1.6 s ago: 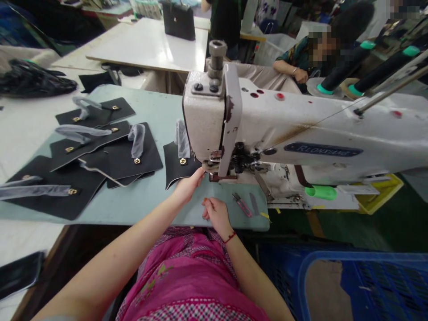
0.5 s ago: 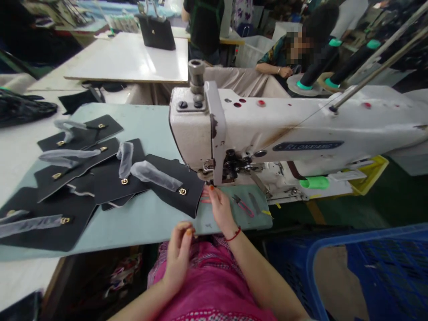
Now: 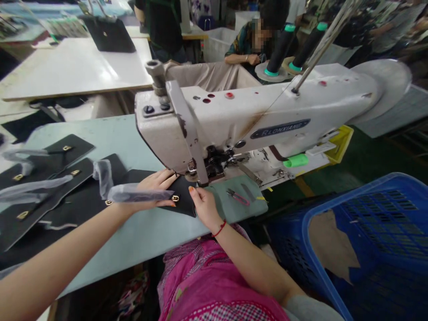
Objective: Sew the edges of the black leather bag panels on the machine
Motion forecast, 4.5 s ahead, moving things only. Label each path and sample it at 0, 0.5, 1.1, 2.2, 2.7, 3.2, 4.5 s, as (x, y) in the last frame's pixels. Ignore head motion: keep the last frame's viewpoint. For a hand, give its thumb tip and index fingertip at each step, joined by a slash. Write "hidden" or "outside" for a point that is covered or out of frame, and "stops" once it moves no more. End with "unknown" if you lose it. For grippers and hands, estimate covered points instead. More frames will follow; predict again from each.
black leather bag panel with wrapped handle: (164, 193) (161, 214) (159, 214) (153, 205) (144, 199) (143, 190) (137, 196)
left hand: (175, 204)/(180, 176) (189, 210)/(180, 183) (189, 208)/(180, 183) (182, 193)/(177, 181) unknown
right hand: (192, 187)/(198, 201) (197, 184)/(205, 196) (202, 190)/(211, 202) (204, 200)/(206, 214) (200, 188)/(199, 201) (196, 178)/(194, 192) (199, 182)/(196, 193)

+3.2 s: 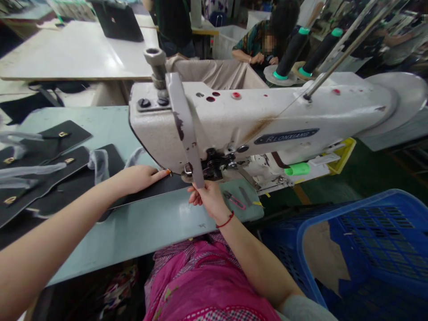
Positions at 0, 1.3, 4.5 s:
black leather bag panel with wrapped handle: (137, 187) (130, 193) (165, 242)
left hand: (168, 170)/(155, 174) (189, 183)/(187, 192) (191, 181)/(192, 170)
right hand: (193, 179)/(189, 192) (196, 183)/(192, 194) (187, 187)/(194, 201)

